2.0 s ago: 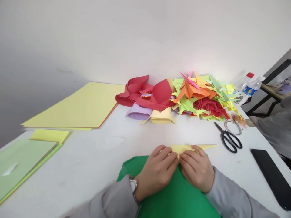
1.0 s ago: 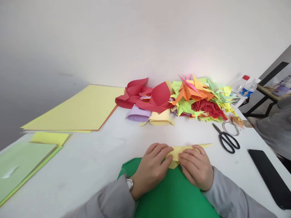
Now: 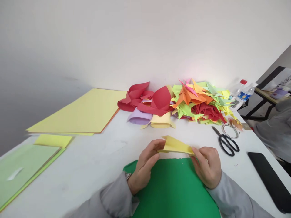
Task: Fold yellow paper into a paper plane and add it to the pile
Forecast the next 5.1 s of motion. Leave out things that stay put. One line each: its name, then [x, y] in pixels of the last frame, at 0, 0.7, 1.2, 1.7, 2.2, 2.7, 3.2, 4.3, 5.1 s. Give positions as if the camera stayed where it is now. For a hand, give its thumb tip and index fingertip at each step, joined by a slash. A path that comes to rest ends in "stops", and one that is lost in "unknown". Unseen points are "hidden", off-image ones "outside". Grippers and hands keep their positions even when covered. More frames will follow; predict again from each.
yellow paper plane: [177, 146] [168, 148] [169, 167] [179, 156] [178, 159] stops
left hand: [160, 153]/[166, 144] [174, 153]/[170, 145] [176, 155]/[179, 153] [174, 160]/[178, 158] [178, 169]/[178, 174] [177, 173]/[181, 177] [178, 174]/[181, 177] [177, 177]/[184, 175] [179, 176]/[185, 174]
right hand: [195, 154]/[192, 147] [177, 170]/[179, 161] [192, 160]/[181, 156] [186, 158]/[183, 156] [187, 174]/[186, 172] [187, 173]/[184, 173] [188, 173]/[187, 170] [185, 166]/[188, 169] [188, 164]/[193, 165]

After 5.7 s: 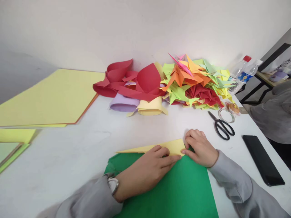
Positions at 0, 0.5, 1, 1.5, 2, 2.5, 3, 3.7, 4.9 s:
yellow paper plane: [169, 146] [169, 146] [170, 146] [170, 146] [169, 146] [169, 146] [169, 146] [168, 146] [174, 150]
left hand: [170, 168]/[172, 170] [171, 168]/[172, 169] [171, 168]/[172, 168] [172, 167]/[173, 168] [173, 169]/[174, 170] [171, 168]/[173, 171] [169, 168]/[176, 168] [169, 169]/[176, 166] [172, 162]/[172, 161]
right hand: [182, 151]/[187, 149] [183, 155]/[185, 147] [188, 151]/[185, 146] [184, 154]/[185, 146] [184, 155]/[184, 146] [188, 153]/[185, 146] [188, 152]/[185, 147] [188, 148]/[185, 145] [180, 164]/[182, 161]

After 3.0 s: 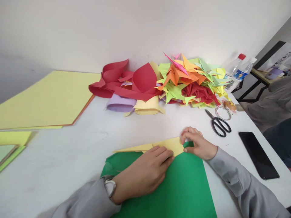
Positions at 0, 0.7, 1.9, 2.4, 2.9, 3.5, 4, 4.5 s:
yellow paper plane: [166, 144] [166, 144] [171, 148] [171, 149] [170, 136] [173, 118] [181, 125] [182, 129]
left hand: [166, 166]/[173, 165] [166, 167]/[173, 164] [168, 160]/[169, 159] [165, 156]/[167, 154] [161, 149]/[161, 137] [152, 136]/[154, 139] [168, 148]/[165, 155] [168, 152]/[162, 166]
right hand: [186, 150]/[182, 145] [186, 146]/[182, 143] [178, 161]/[179, 159] [180, 153]/[176, 145] [188, 141]/[186, 145] [217, 141]/[220, 122] [175, 153]/[168, 153] [173, 142]/[175, 146]

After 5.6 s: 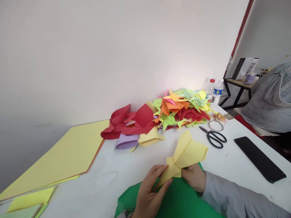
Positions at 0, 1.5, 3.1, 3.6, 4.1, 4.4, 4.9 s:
yellow paper plane: [181, 158] [165, 176] [159, 205] [175, 161] [171, 165] [169, 167] [171, 166]
left hand: [168, 179]/[168, 168] [164, 172]/[166, 166] [155, 171]/[155, 172] [165, 175]/[167, 174] [169, 179]/[169, 180] [167, 177]/[170, 181] [165, 177]/[165, 181]
right hand: [172, 171]/[165, 167] [170, 211]/[161, 198] unknown

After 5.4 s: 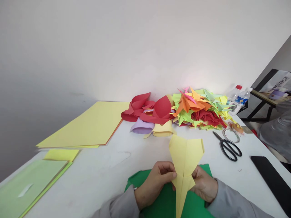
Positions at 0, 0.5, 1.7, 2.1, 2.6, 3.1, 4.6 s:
yellow paper plane: [185, 165] [184, 168] [187, 161] [185, 163] [186, 162] [188, 159] [198, 148]
left hand: [179, 175]/[177, 179] [178, 180]/[178, 183] [180, 173]/[180, 187] [183, 181]/[183, 192] [185, 184]/[183, 189] [187, 191]/[180, 190] [188, 202]/[174, 195]
right hand: [182, 192]/[175, 182] [182, 195]/[176, 188] [183, 182]/[176, 177] [182, 190]/[173, 175] [181, 187]/[176, 175] [183, 185]/[179, 173] [195, 164]/[191, 160]

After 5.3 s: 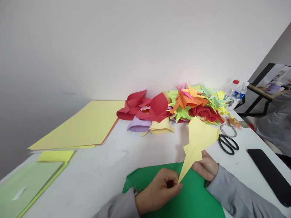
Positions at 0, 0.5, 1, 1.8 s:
left hand: [185, 184]/[169, 191] [178, 184]/[165, 191] [179, 182]/[166, 192] [175, 175]/[163, 183]

